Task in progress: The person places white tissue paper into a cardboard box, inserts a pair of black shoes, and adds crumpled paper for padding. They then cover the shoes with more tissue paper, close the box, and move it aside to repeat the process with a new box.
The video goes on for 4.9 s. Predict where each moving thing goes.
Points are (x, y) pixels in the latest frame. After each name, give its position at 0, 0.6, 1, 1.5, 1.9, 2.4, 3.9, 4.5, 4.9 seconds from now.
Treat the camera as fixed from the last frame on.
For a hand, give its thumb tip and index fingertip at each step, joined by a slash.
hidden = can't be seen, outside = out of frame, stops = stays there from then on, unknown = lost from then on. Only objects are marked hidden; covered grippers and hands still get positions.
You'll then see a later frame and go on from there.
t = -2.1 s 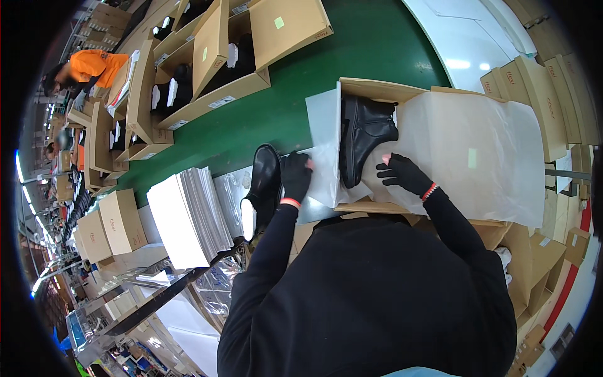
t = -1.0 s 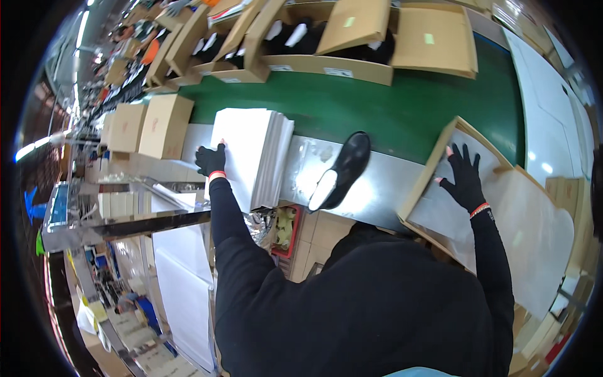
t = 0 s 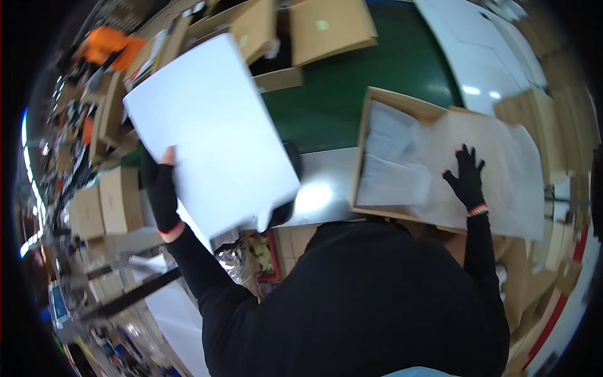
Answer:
cardboard shoe box with hinged lid: (424, 162) (424, 162) (424, 162) (424, 162) (424, 162) (424, 162) (429, 157) (384, 150) (529, 127)
white tissue paper sheet: (448, 170) (461, 171) (451, 172) (448, 175) (443, 170) (419, 140) (406, 154) hidden hidden
black ankle boot: (287, 188) (287, 188) (277, 184) (414, 168) (420, 175) (395, 187) hidden hidden hidden
stiff white paper sheet: (212, 137) (415, 158) (406, 130) (406, 130) (406, 130) (406, 130) hidden hidden hidden
left hand: (172, 145)/(164, 131) (406, 154)/(394, 122) (279, 200)/(263, 168) (406, 162)/(393, 148) (405, 160)/(402, 143) (363, 146)/(348, 125) (333, 142)/(352, 160) (357, 181)/(350, 152) (508, 155)/(505, 122)
right hand: (444, 172)/(459, 150) (491, 186)/(510, 174) (486, 193)/(498, 192) (475, 194)/(482, 190) (456, 172)/(460, 171) (418, 195)/(422, 170) (506, 177)/(490, 158) (434, 172)/(423, 169) (581, 198)/(584, 182)

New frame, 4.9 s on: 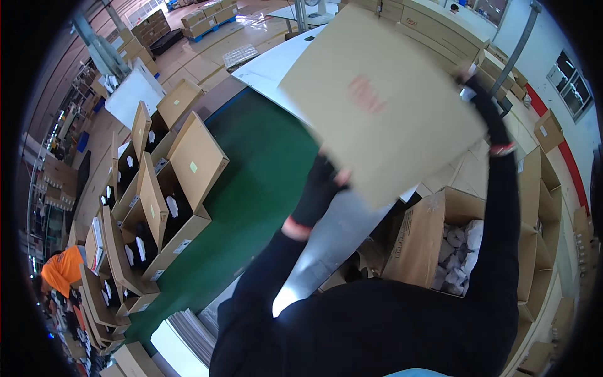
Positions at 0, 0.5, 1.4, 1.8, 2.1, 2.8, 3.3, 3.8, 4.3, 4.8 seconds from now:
cardboard shoe box with hinged lid: (382, 106) (422, 51) (422, 51) (422, 51) (422, 51) (422, 51) hidden hidden hidden hidden
cardboard shoe box with hinged lid: (185, 188) (185, 188) (233, 204) (274, 225) (281, 218) (278, 209) (286, 207) (300, 210) (329, 210) (329, 210)
black ankle boot: hidden hidden (215, 236) (234, 237) (240, 237) (186, 312) (220, 333) stops
black ankle boot: hidden hidden (231, 222) (261, 240) (264, 234) (201, 314) (236, 320) stops
left hand: (349, 174)/(336, 144) (301, 242)/(301, 231) (248, 250)/(249, 246) (265, 247)/(239, 237) (268, 244)/(252, 230) (206, 334)/(189, 330) outside outside outside (251, 373)/(249, 366)
right hand: (472, 100)/(464, 84) (402, 206)/(398, 202) (289, 249)/(278, 233) (298, 281)/(291, 267) (295, 273)/(286, 266) (281, 248)/(278, 240) (302, 257)/(300, 245) (307, 283)/(297, 273) (286, 271)/(279, 263) (228, 361)/(237, 358)

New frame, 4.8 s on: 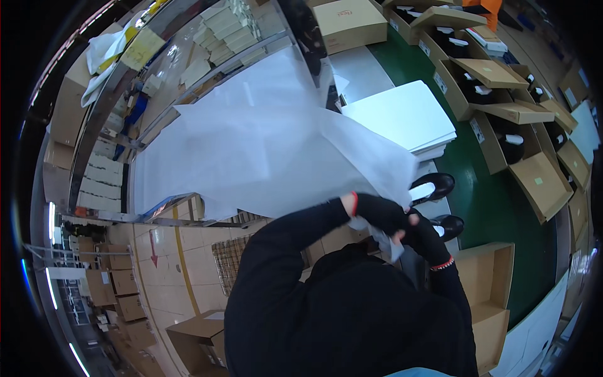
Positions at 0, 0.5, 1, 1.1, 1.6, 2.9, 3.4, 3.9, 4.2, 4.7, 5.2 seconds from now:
white tissue paper sheet: (301, 156) (345, 162) (391, 194) (418, 206) (483, 298) (472, 319) (462, 324) (463, 329) (457, 331) (463, 320) (453, 316)
left hand: (389, 233)/(396, 230) (334, 126)/(339, 136) (385, 165)/(387, 128) (402, 168)/(406, 121) (510, 197)/(513, 193) (454, 275)/(473, 259) (441, 286)/(453, 270) (441, 285)/(456, 272) (430, 287)/(443, 276) (445, 272)/(460, 256) (418, 188)/(417, 170)
right hand: (418, 217)/(403, 211) (398, 211)/(401, 185) (489, 268)/(489, 252) (511, 300)/(509, 288) outside (468, 331)/(495, 326) (462, 328)/(483, 324) (457, 339)/(480, 337) (476, 294)/(487, 292) (506, 277)/(515, 273) (438, 310)/(466, 300)

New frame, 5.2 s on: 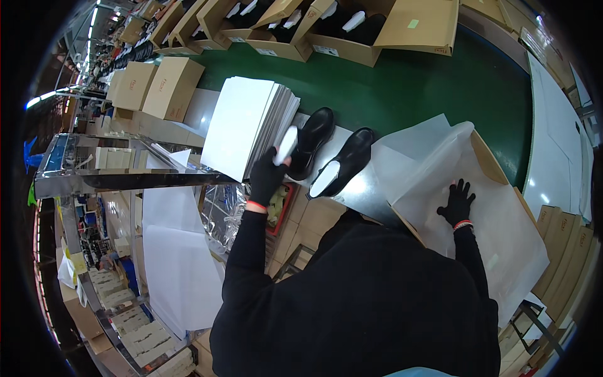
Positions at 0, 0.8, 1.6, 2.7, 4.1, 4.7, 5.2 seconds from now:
black ankle boot: (308, 143) hidden hidden (469, 203) (446, 171) stops
white tissue paper sheet: (457, 203) (468, 222) stops
white tissue paper sheet: (179, 254) (179, 254) (174, 233) (190, 126) hidden hidden (258, 169)
crumpled white paper wad: hidden hidden hidden hidden hidden (448, 340) (491, 311)
left hand: (289, 158)/(277, 145) (278, 194)/(263, 194) (108, 225)/(101, 232) (177, 164)/(176, 153) (484, 211)/(493, 194) (478, 261)/(487, 254) (479, 303)/(512, 266)

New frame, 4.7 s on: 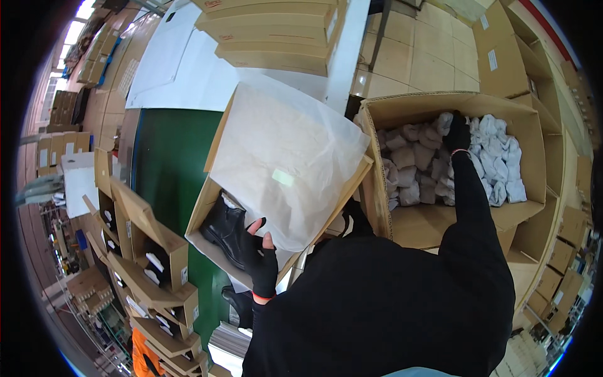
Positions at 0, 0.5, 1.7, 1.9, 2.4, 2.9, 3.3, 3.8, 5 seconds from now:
white tissue paper sheet: (278, 174) (278, 174) (281, 190) (278, 197) (262, 213) (262, 205) (249, 228) (242, 245) (273, 182)
crumpled white paper wad: (446, 124) (317, 210) (266, 272) (266, 272) hidden hidden hidden hidden hidden
stiff white paper sheet: hidden hidden (236, 364) (236, 364) (236, 364) (236, 364) (244, 355) (246, 356) (243, 235)
left hand: (268, 235)/(260, 222) (281, 276)/(231, 236) (238, 274)/(224, 276) (231, 276)/(225, 273) (288, 269)/(282, 255) (230, 352)/(228, 358) (245, 365)/(251, 375) (247, 364)/(251, 368) (242, 245)/(226, 239)
right hand: (445, 137)/(456, 111) (328, 212)/(317, 187) (268, 233)/(241, 228) (279, 230)/(263, 221) (258, 269)/(230, 259) (272, 239)/(237, 227) (269, 257)/(238, 246) (266, 269)/(242, 259) (307, 164)/(299, 137)

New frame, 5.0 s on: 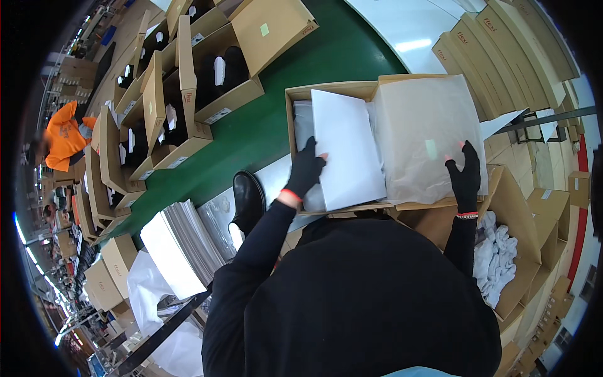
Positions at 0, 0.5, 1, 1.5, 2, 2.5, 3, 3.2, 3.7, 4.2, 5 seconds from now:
cardboard shoe box with hinged lid: (379, 146) (379, 146) (379, 146) (379, 146) (379, 146) (379, 146) (379, 146) (379, 146) (379, 146) (379, 146) (353, 141)
black ankle boot: (246, 207) (247, 211) (349, 158) (364, 164) (367, 158) (367, 158) (367, 158) (367, 158) (368, 162) hidden hidden
white tissue paper sheet: (424, 143) (415, 139) (424, 144) (431, 137) (431, 137) (431, 137) (422, 150) (416, 147) (410, 134) (347, 142) (332, 156)
stiff white paper sheet: (347, 149) (341, 116) (341, 116) (341, 116) (341, 116) (341, 116) (341, 116) (341, 116) (341, 116) hidden hidden
crumpled white paper wad: hidden hidden hidden hidden (494, 215) (439, 136) (368, 95) (368, 100) (358, 101) hidden hidden
left hand: (323, 155)/(310, 136) (253, 231)/(234, 205) (339, 171)/(325, 141) (354, 155)/(351, 136) (377, 147)/(377, 129) (411, 167)/(411, 122) (358, 108)/(362, 91) (361, 112)/(362, 96) (356, 171)/(353, 146) (301, 188)/(301, 157) (264, 144)/(294, 145)
right hand: (447, 158)/(462, 141) (452, 143)/(464, 137) (480, 139)/(487, 134) (467, 224)/(477, 220) (471, 218)/(475, 209) (436, 160)/(442, 135) (449, 171)/(466, 159) (435, 170)/(440, 151) (412, 154)/(416, 135) (334, 189)/(332, 162) (433, 157)/(401, 151)

